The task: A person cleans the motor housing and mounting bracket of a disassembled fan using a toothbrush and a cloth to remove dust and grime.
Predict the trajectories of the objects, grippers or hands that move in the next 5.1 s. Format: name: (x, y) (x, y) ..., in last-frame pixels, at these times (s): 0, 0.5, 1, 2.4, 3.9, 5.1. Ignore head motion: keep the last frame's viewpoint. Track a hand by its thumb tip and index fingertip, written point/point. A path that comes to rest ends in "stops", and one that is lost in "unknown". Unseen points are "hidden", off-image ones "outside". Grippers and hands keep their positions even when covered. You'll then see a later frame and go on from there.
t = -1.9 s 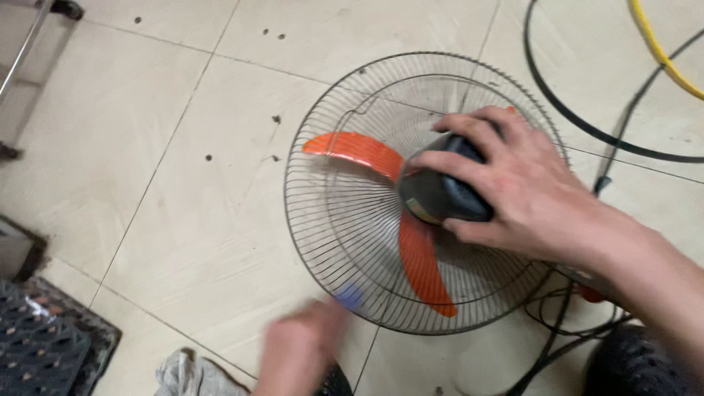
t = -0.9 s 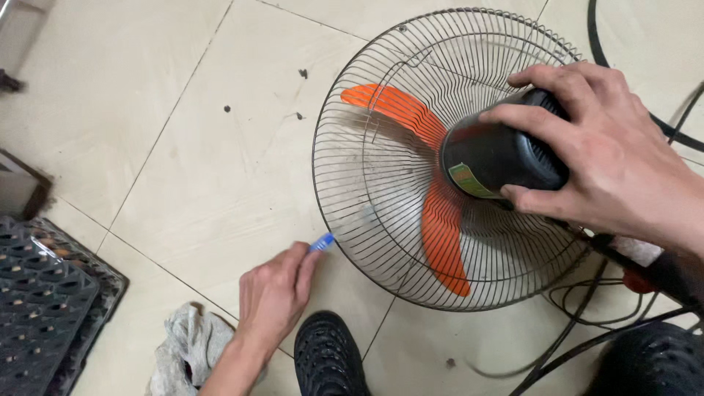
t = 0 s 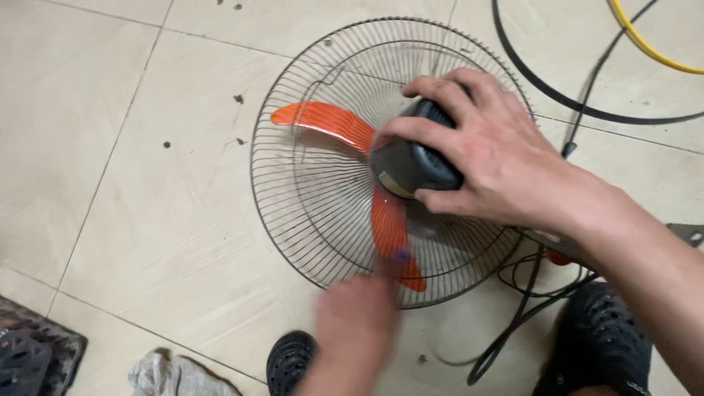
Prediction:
fan with orange blades and black motor: (398, 163) (415, 159) (406, 163) (390, 162) (387, 159) (396, 158)
blue toothbrush: (400, 259) (349, 241) (353, 221) (345, 205) (400, 236) (374, 224)
left hand: (381, 284)/(377, 284) (354, 244)/(330, 265) (343, 229)/(319, 238) (319, 220)/(321, 233) (368, 257)/(389, 261) (367, 230)/(342, 235)

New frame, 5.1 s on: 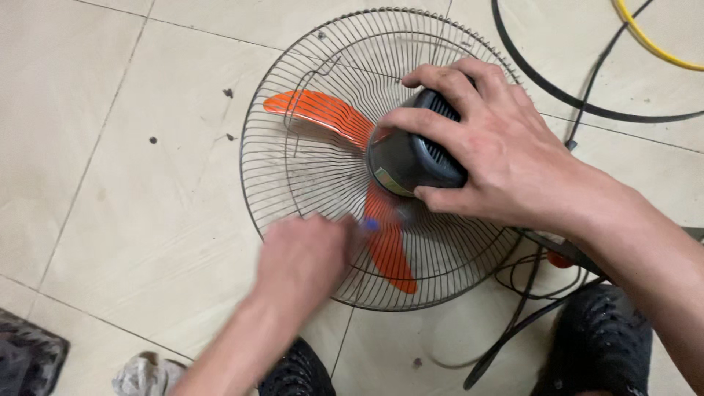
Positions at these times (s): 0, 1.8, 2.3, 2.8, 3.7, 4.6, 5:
fan with orange blades and black motor: (394, 157) hidden hidden (394, 103) (356, 163) (359, 148) (354, 148)
blue toothbrush: (370, 225) (314, 268) (367, 237) (283, 268) hidden (322, 331) (322, 331)
grey cloth: (148, 376) (148, 376) (148, 376) (148, 376) (239, 160) (295, 286) (242, 213)
left hand: (362, 232)/(336, 236) (263, 302)/(248, 320) (282, 268)/(292, 292) (216, 303)/(218, 292) (268, 205)/(211, 156) (311, 306)/(320, 281) (266, 244)/(239, 205)

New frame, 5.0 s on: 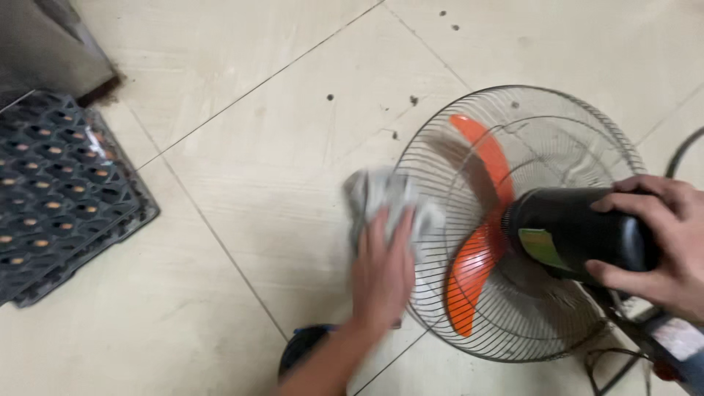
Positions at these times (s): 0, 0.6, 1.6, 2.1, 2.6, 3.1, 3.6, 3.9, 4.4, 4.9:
fan with orange blades and black motor: (533, 225) (536, 236) (545, 230) (557, 229) (560, 228) (560, 228) (560, 228) (560, 228) (560, 262) (545, 243)
blue toothbrush: (338, 336) (338, 336) (338, 336) (338, 336) (343, 343) (344, 357) (335, 291) (430, 276) (366, 371) (400, 330)
grey cloth: (391, 211) (408, 267) (451, 341) (189, 241) (186, 258) stops
left hand: (404, 250)/(408, 209) (392, 255)/(373, 224) (477, 391)/(480, 382) (259, 291)/(247, 263) (338, 330)/(344, 331) (357, 346)/(352, 340) (326, 312)/(327, 310) (426, 357)/(444, 305) outside outside
right hand: (590, 267)/(602, 207) (576, 270)/(586, 203) (589, 280)/(591, 215) (590, 278)/(595, 197) (662, 290)/outside outside outside outside (470, 346)/(517, 284) (451, 336)/(503, 271)

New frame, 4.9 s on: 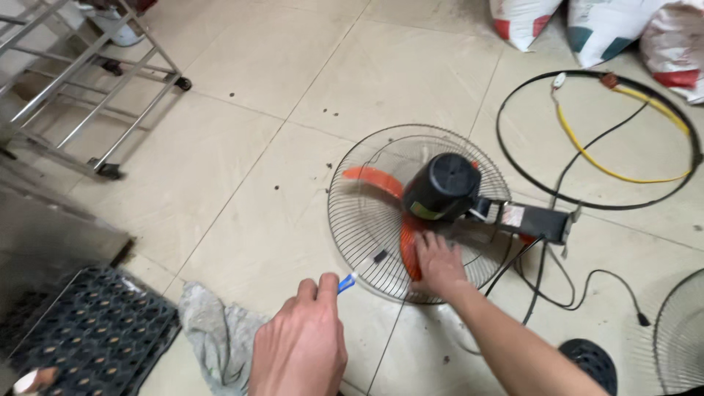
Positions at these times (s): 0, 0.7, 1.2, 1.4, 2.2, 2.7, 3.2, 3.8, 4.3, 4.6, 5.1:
fan with orange blades and black motor: (424, 204) (427, 245) (432, 256) (433, 258) (424, 251) (425, 252) (427, 257) (428, 260) (435, 260) (436, 259) (442, 258)
blue toothbrush: (348, 283) (374, 316) (356, 325) (369, 327) (357, 300) (353, 314) (359, 322) (381, 288) (398, 297) (404, 302) (385, 287)
left hand: (325, 321)/(328, 303) (341, 346)/(355, 323) (343, 342)/(341, 343) (358, 353)/(353, 337) (342, 326)/(347, 322) (343, 326)/(341, 331) (350, 334)/(350, 343) (368, 299)/(367, 308) (390, 312)/(389, 319) (387, 304)/(381, 310) (366, 294)/(365, 302)
right hand: (407, 291)/(416, 233) (440, 338)/(432, 281) (441, 363)/(452, 312) (447, 360)/(467, 315) (401, 348)/(425, 297) (406, 349)/(430, 295) (447, 353)/(450, 293) (485, 347)/(465, 293) (487, 356)/(463, 293) (468, 361)/(460, 297) (489, 358)/(476, 295)

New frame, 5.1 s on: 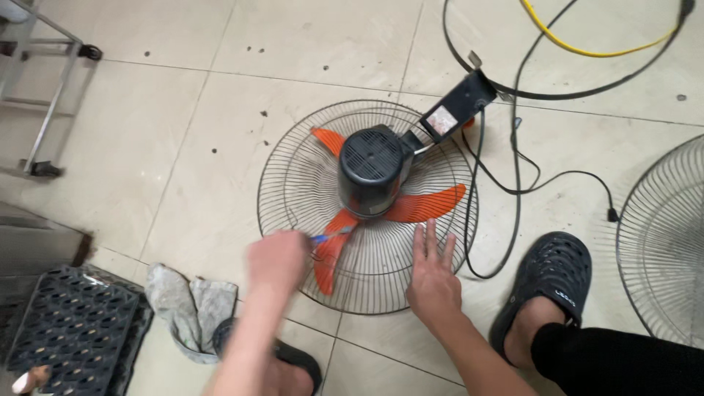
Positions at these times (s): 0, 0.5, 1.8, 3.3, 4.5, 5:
fan with orange blades and black motor: (370, 198) (368, 197) (372, 198) (369, 194) (348, 201) (364, 194)
blue toothbrush: (319, 239) (361, 238) (334, 245) (321, 248) (367, 340) (367, 340)
grey cloth: (189, 309) (189, 309) (189, 309) (189, 309) (203, 277) (320, 183)
left hand: (298, 251)/(302, 258) (344, 258)/(343, 266) (319, 248)/(322, 257) (318, 258)/(315, 266) (185, 271)/(195, 279) (358, 194)/(318, 185)
right hand: (433, 290)/(418, 227) (430, 294)/(418, 227) (438, 275)/(426, 217) (389, 261)/(396, 220) (332, 155)/(339, 125) (363, 150)/(356, 119)

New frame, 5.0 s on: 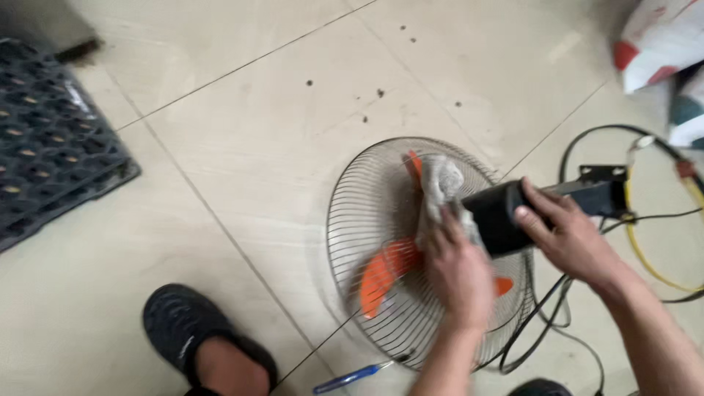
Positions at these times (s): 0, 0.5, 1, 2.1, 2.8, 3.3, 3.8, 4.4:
grey cloth: (445, 207) (454, 253) (537, 312) (459, 224) (586, 395) (448, 354) (510, 300) (349, 105)
left hand: (471, 244)/(443, 208) (475, 283)/(443, 240) (503, 283)/(501, 254) (505, 228)/(488, 184) (578, 393)/(589, 352) (413, 264)/(394, 244) (538, 318)/(529, 312) (361, 122)/(380, 94)
right hand: (520, 216)/(523, 182) (512, 206)/(519, 175) (509, 212)/(522, 181) (574, 199)/(535, 199) (576, 300)/(507, 295) (461, 342)/(447, 371) (525, 192)/(529, 172) (489, 198)/(488, 176)

